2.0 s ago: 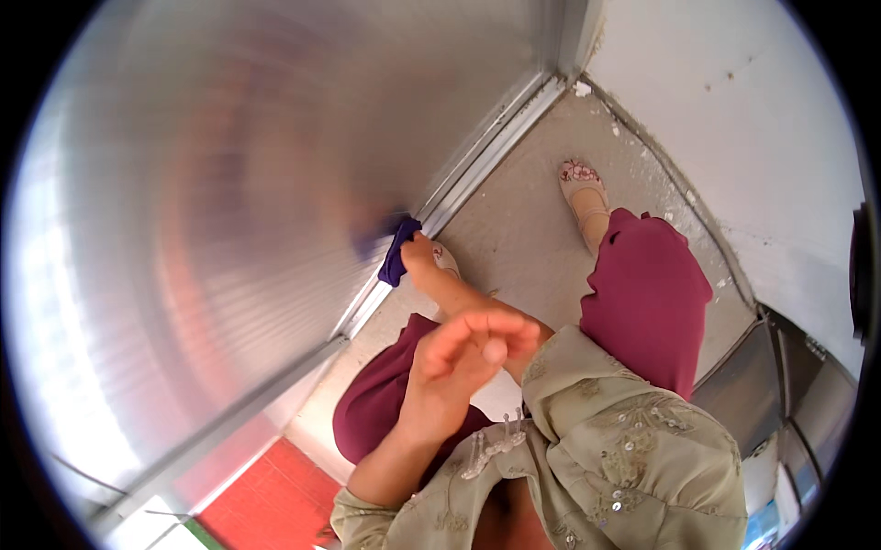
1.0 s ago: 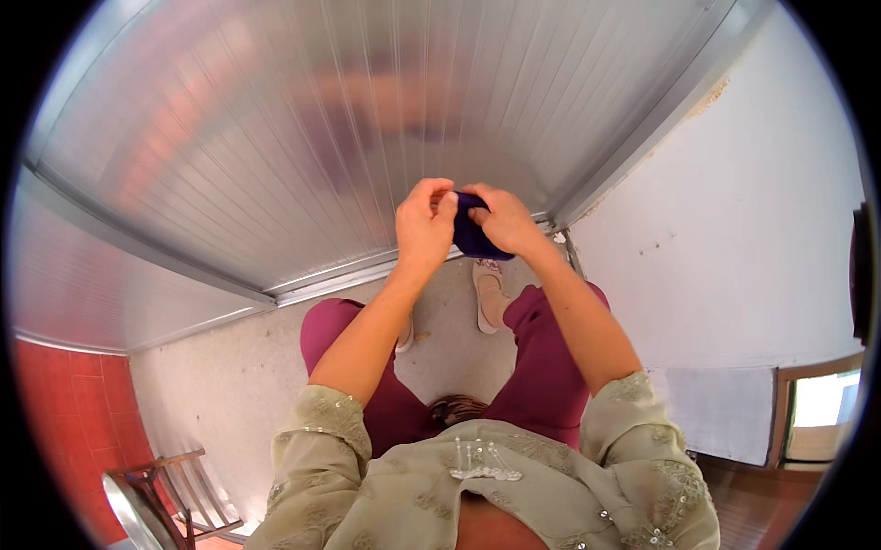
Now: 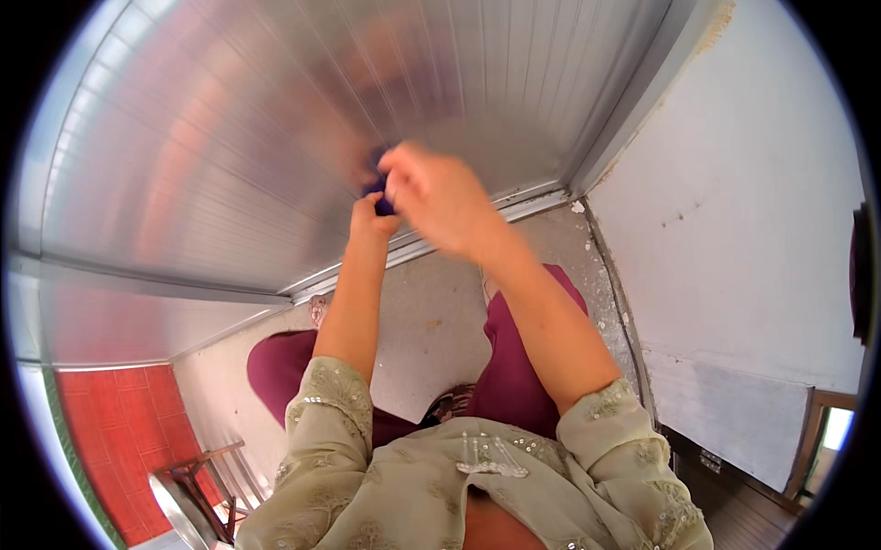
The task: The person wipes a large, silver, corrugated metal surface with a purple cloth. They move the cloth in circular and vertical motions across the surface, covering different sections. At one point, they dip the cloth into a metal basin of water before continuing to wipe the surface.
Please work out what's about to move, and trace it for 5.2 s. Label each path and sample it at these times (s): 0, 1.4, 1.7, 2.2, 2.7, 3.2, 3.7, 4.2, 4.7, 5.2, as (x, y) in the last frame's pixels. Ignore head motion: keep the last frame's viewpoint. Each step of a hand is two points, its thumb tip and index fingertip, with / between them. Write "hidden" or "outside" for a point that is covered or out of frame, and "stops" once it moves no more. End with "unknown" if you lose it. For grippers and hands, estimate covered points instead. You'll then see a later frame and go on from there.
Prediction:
purple cloth: (381, 192) (470, 210) (436, 211) (420, 235) (407, 232) (369, 218) (372, 216) (406, 234) (384, 231) (353, 217)
left hand: (391, 191)/(399, 182) (456, 201)/(464, 198) (421, 206)/(434, 202) (410, 226)/(416, 222) (391, 227)/(401, 226) (357, 233)/(368, 207) (364, 221)/(370, 211) (396, 233)/(396, 228) (370, 232)/(374, 226) (336, 220)/(349, 213)
right hand: (408, 189)/(404, 170) (417, 318)/(410, 307) (421, 317)/(413, 306) (410, 318)/(404, 308) (389, 329)/(386, 320) (384, 324)/(384, 317) (380, 334)/(377, 323) (387, 321)/(381, 309) (393, 334)/(388, 322) (391, 327)/(389, 317)

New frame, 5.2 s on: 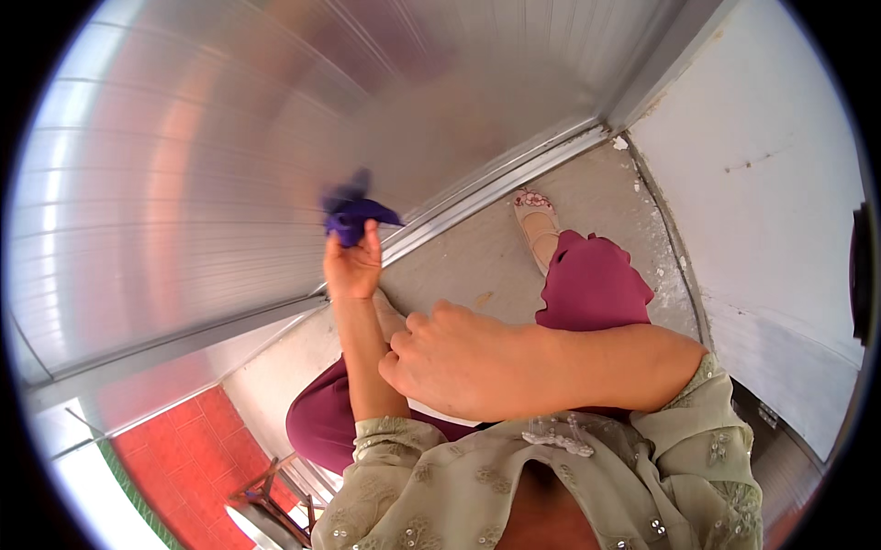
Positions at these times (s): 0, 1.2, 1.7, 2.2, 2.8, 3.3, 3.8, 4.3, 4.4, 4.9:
purple cloth: (354, 220) (356, 235) (394, 241) (336, 240) (353, 252) (390, 241) (310, 249) (390, 237) (381, 241) (362, 245)
left hand: (336, 230)/(348, 217) (338, 243)/(345, 232) (379, 243)/(382, 235) (324, 246)/(332, 233) (339, 253)/(342, 246) (387, 234)/(385, 233) (297, 252)/(299, 242) (371, 244)/(378, 230) (359, 247)/(365, 232) (347, 252)/(359, 246)
right hand: (442, 375)/(437, 365) (427, 394)/(422, 384) (446, 396)/(435, 385) (433, 390)/(432, 384) (452, 384)/(438, 376) (434, 392)/(427, 379) (439, 372)/(431, 361) (433, 362)/(425, 350) (425, 354)/(417, 342) (430, 370)/(426, 356)

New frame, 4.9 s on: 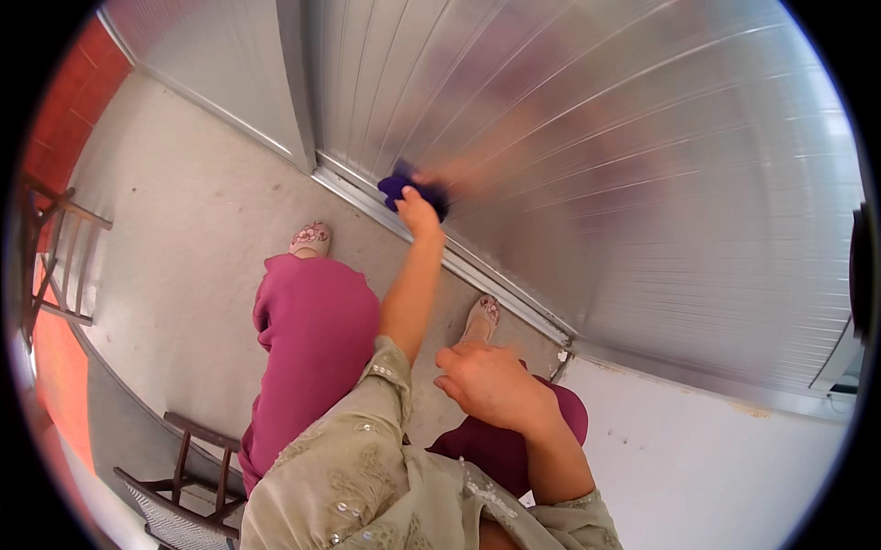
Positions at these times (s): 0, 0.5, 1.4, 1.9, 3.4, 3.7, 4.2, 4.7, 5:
purple cloth: (412, 195) (416, 137) (411, 120) (401, 144) (369, 179) (398, 98) (365, 175) (354, 98) (355, 173)
left hand: (404, 185)/(402, 189) (441, 143)/(404, 135) (434, 135)/(393, 109) (405, 146)/(399, 142) (356, 166)/(359, 166) (410, 102)/(371, 89) (353, 160)/(346, 165) (375, 100)/(335, 87) (347, 156)/(345, 159)
right hand: (445, 383)/(456, 371) (438, 370)/(448, 358) (433, 367)/(440, 353) (437, 358)/(444, 346) (435, 375)/(438, 361) (438, 366)/(442, 352) (434, 372)/(436, 357) (437, 365)/(441, 350) (431, 370)/(433, 356)

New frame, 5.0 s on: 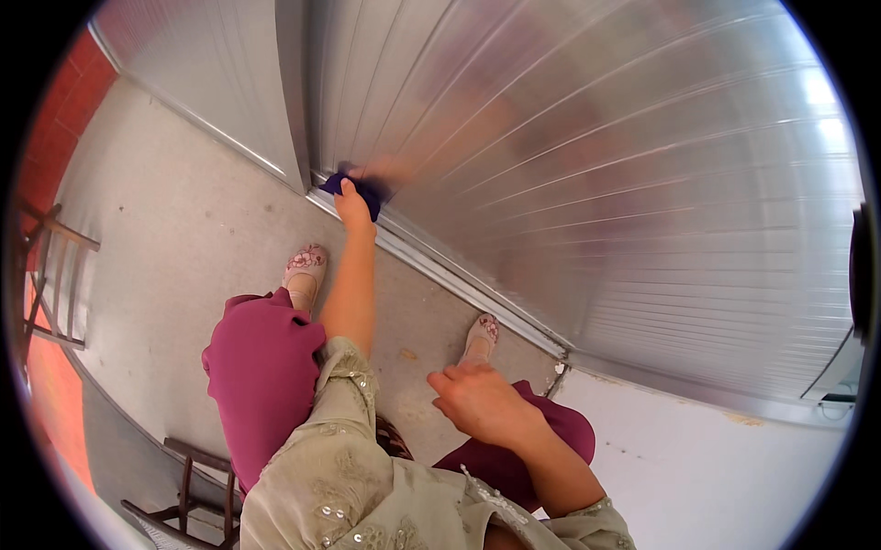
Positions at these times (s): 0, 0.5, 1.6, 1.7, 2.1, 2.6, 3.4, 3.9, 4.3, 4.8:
purple cloth: (354, 192) (338, 166) (354, 215) (370, 232) (381, 231) (390, 231) (408, 240) (391, 251) (408, 241) (440, 266)
left hand: (345, 175)/(342, 177) (340, 160)/(323, 159) (347, 197)/(337, 184) (361, 213)/(352, 197) (377, 215)/(372, 202) (385, 213)/(383, 209) (411, 228)/(418, 224) (398, 233)/(405, 233) (403, 224)/(414, 223) (444, 249)/(454, 252)
right hand: (443, 404)/(445, 390) (435, 408)/(437, 395) (445, 414)/(443, 397) (444, 417)/(442, 399) (449, 423)/(448, 404) (468, 438)/(464, 422) (485, 466)/(488, 452) (490, 466)/(491, 450) (491, 476)/(494, 459) (498, 500)/(499, 488)

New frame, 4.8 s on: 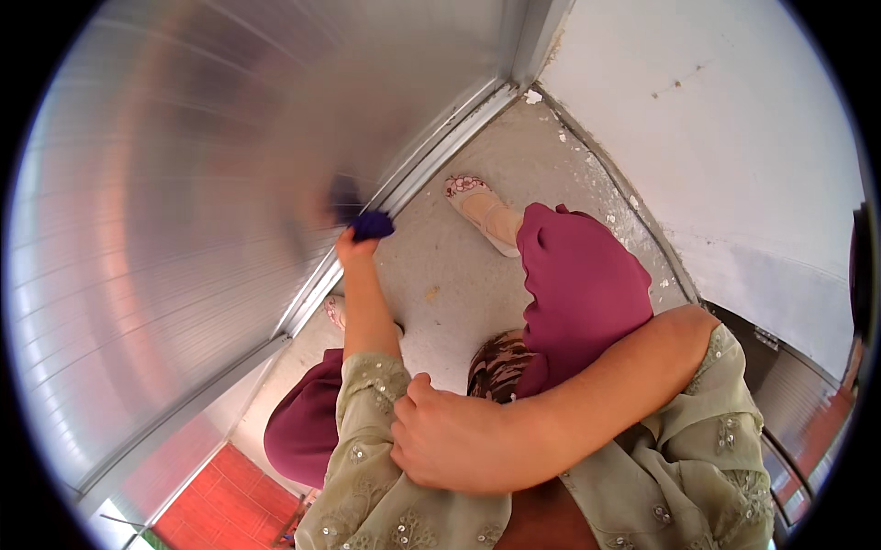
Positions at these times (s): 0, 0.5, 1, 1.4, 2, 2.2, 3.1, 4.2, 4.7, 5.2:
purple cloth: (372, 225) (416, 173) (445, 152) (407, 199) (340, 213) (462, 159) (460, 131) (465, 122) (496, 99) (452, 140)
left hand: (353, 222)/(362, 207) (392, 175)/(403, 161) (417, 148)/(429, 133) (401, 180)/(398, 159) (291, 200)/(299, 152) (247, 368)/(221, 335) (257, 425)/(260, 410) stops
right hand: (437, 448)/(435, 431) (441, 437)/(442, 420) (459, 448)/(458, 431) (425, 410)/(421, 396) (345, 248)/(307, 166) (461, 138)/(452, 128) (463, 127)/(466, 130) (472, 111)/(479, 111) (497, 92)/(507, 89) (452, 130)/(459, 125)

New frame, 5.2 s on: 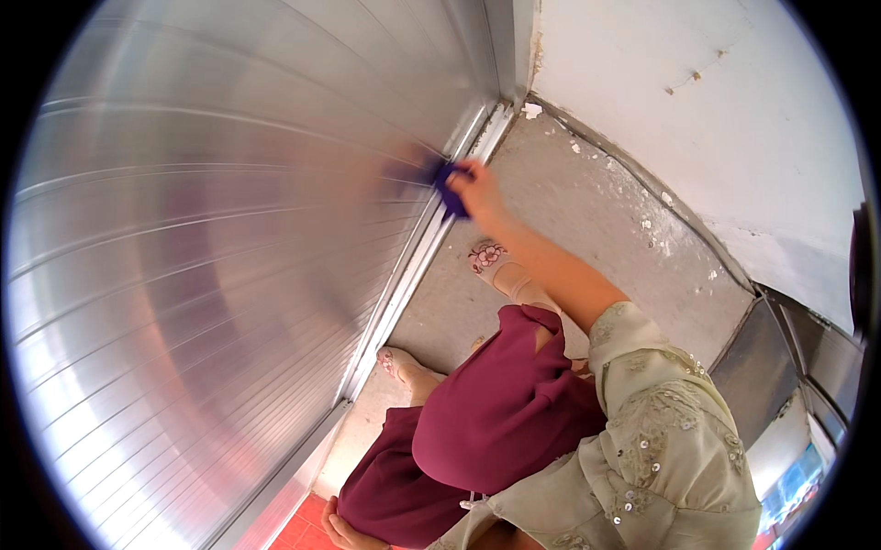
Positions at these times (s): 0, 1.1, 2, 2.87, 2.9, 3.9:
purple cloth: (452, 190) (445, 185) (428, 232) (480, 130) (474, 140) (419, 249)
left hand: (332, 516)/(337, 501) (332, 512)/(337, 499) (331, 515)/(339, 501) (337, 516)/(336, 500) (336, 516)/(336, 500) (356, 530)/(335, 512)
right hand: (448, 180)/(454, 170) (444, 178)/(456, 167) (428, 216)/(433, 201) (490, 116)/(499, 107) (482, 128)/(491, 119) (411, 231)/(411, 236)

